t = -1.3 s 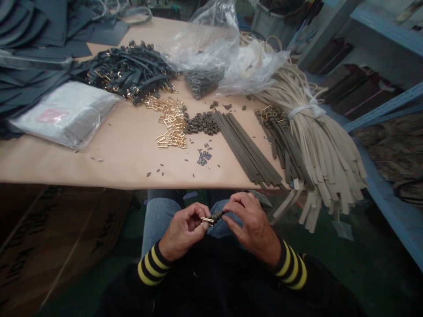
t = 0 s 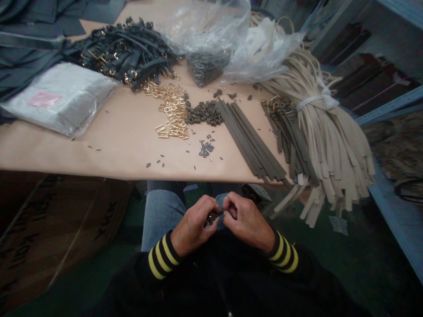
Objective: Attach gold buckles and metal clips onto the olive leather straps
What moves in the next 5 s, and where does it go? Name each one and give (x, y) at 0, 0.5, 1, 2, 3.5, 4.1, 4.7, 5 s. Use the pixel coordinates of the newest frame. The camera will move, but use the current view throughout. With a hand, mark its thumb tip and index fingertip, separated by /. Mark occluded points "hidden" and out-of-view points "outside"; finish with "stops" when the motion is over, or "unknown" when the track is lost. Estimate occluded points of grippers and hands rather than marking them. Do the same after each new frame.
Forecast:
olive leather strap with gold buckle: (220, 213) (226, 190) (287, 115) hidden hidden hidden hidden hidden
olive leather strap: hidden hidden hidden (211, 185) (241, 205) (212, 210) (207, 216) (207, 210)
left hand: (215, 216)/(220, 217) (211, 196)/(218, 183) (187, 147)/(189, 140) (193, 170)/(193, 177) (195, 198)/(192, 203) (190, 194)/(191, 203) (206, 201)/(203, 213) (203, 205)/(206, 204)
right hand: (228, 214)/(226, 212) (233, 190)/(236, 202) (287, 104)/(286, 103) (217, 191)/(220, 194) (245, 200)/(241, 205) (219, 217)/(230, 228) (205, 216)/(206, 216) (205, 210)/(207, 209)

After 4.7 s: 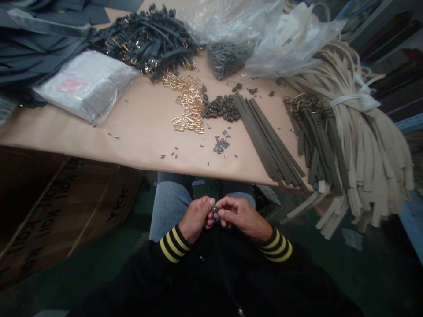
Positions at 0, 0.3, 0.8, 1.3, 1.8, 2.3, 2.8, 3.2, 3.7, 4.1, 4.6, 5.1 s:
olive leather strap: (217, 213) (218, 207) (219, 202) (222, 195) (216, 203) (221, 188) (240, 146) (242, 145) (233, 165) (228, 189) stops
small olive keeper loop: hidden hidden hidden hidden hidden hidden hidden hidden (212, 163) (217, 189) (218, 188) (223, 188)
left hand: (217, 198)/(213, 209) (214, 202)/(217, 201) (218, 206)/(221, 208) (220, 212)/(223, 214) (212, 192)/(211, 196) (215, 187)/(216, 191) (229, 120)/(231, 121) (231, 116)/(233, 120) (218, 162)/(215, 162) (222, 186)/(223, 188) (222, 186)/(224, 186) (225, 187)/(220, 191)
right hand: (217, 213)/(216, 213) (216, 207)/(218, 206) (216, 204)/(216, 204) (221, 198)/(221, 195) (217, 208)/(217, 204) (224, 190)/(226, 198) (239, 148)/(236, 154) (242, 148)/(239, 154) (235, 167)/(233, 173) (232, 191)/(233, 199) (231, 190)/(234, 203) (227, 186)/(220, 185)

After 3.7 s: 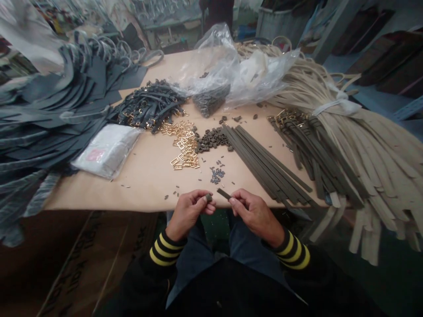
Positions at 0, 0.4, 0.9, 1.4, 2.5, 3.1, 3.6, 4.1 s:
olive leather strap: (229, 197) (229, 223) (227, 223) (227, 222) (230, 188) (230, 204) (235, 224) (235, 227)
small olive keeper loop: (209, 198) (218, 225) (219, 223) (225, 222) (237, 191) (237, 207) hidden hidden
gold buckle: hidden hidden hidden hidden (177, 161) (218, 213) (232, 234) (231, 238)
left hand: (213, 197)/(213, 196) (221, 222)/(224, 222) (221, 221)/(225, 219) (225, 221)/(223, 225) (178, 169)/(181, 169) (220, 212)/(217, 221) (232, 234)/(230, 234) (236, 235)/(233, 235)
right hand: (230, 199)/(230, 205) (232, 225)/(235, 233) (231, 224)/(237, 238) (228, 219)/(223, 218) (233, 190)/(233, 193) (226, 209)/(226, 212) (231, 229)/(239, 240) (228, 236)/(232, 238)

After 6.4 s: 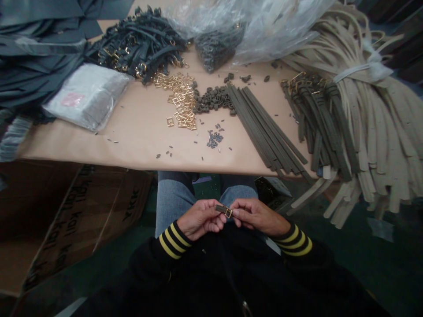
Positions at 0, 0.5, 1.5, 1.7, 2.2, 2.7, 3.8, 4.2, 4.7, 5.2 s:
olive leather strap: (227, 211) (221, 205) (220, 203) (221, 202) (221, 200) (229, 205) (228, 211) (232, 211) (231, 213) (235, 214)
gold buckle: (229, 213) (228, 210) (228, 212) (230, 206) (228, 205) (230, 205) (224, 212) (225, 212) (228, 215) (224, 211)
left hand: (224, 210)/(223, 212) (227, 207)/(223, 205) (222, 197)/(219, 203) (224, 198)/(220, 203) (228, 203)/(226, 207) (222, 209)/(238, 197) (227, 212)/(222, 212) (224, 210)/(218, 211) (223, 212)/(229, 215) (228, 215)/(223, 208)
right hand: (231, 212)/(231, 217) (230, 210)/(226, 210) (228, 212)/(225, 214) (229, 206)/(228, 205) (228, 204)/(229, 202) (228, 202)/(229, 209) (226, 213)/(225, 217) (226, 214)/(224, 217) (229, 216)/(229, 223) (229, 215)/(224, 222)

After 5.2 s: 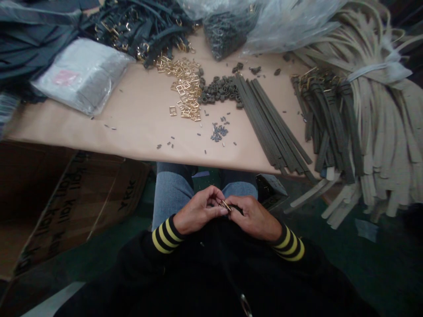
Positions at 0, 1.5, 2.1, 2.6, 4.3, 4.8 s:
olive leather strap: (236, 210) (220, 192) (235, 168) (228, 172) (212, 192) (212, 193)
gold buckle: (225, 206) (217, 193) (212, 175) (210, 180) (206, 194) (204, 195)
small olive keeper loop: hidden hidden hidden (220, 144) (212, 192) (210, 193)
left hand: (230, 211)/(225, 203) (223, 190)/(218, 197) (214, 172)/(212, 180) (215, 177)/(212, 183) (211, 189)/(213, 195) unknown
right hand: (230, 210)/(224, 217) (224, 195)/(220, 195) (237, 104)/(235, 105) (225, 145)/(224, 148) (210, 194)/(214, 193) unknown

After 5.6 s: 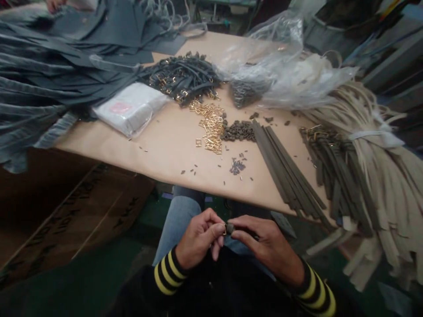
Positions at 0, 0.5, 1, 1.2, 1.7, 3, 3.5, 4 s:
olive leather strap: (235, 230) (233, 227) (234, 226) (233, 226) (233, 229) (233, 242) (235, 243) (238, 242)
gold buckle: (223, 230) (224, 228) (223, 226) (222, 225) (222, 228) (218, 237) stops
small olive keeper loop: (229, 228) (228, 226) (228, 224) (227, 224) (228, 227) (226, 241) (227, 242) (230, 241)
left hand: (225, 224)/(220, 229) (225, 223)/(222, 229) (223, 221)/(219, 224) (224, 221)/(219, 224) (225, 223)/(220, 228) (226, 241)/(225, 243) (229, 239)/(225, 241) (229, 238)/(226, 240)
right hand: (230, 231)/(224, 226) (230, 229)/(228, 225) (232, 225)/(228, 224) (232, 224)/(231, 225) (231, 228)/(228, 229) (234, 241)/(235, 242) (233, 248)/(229, 239) (230, 250)/(234, 246)

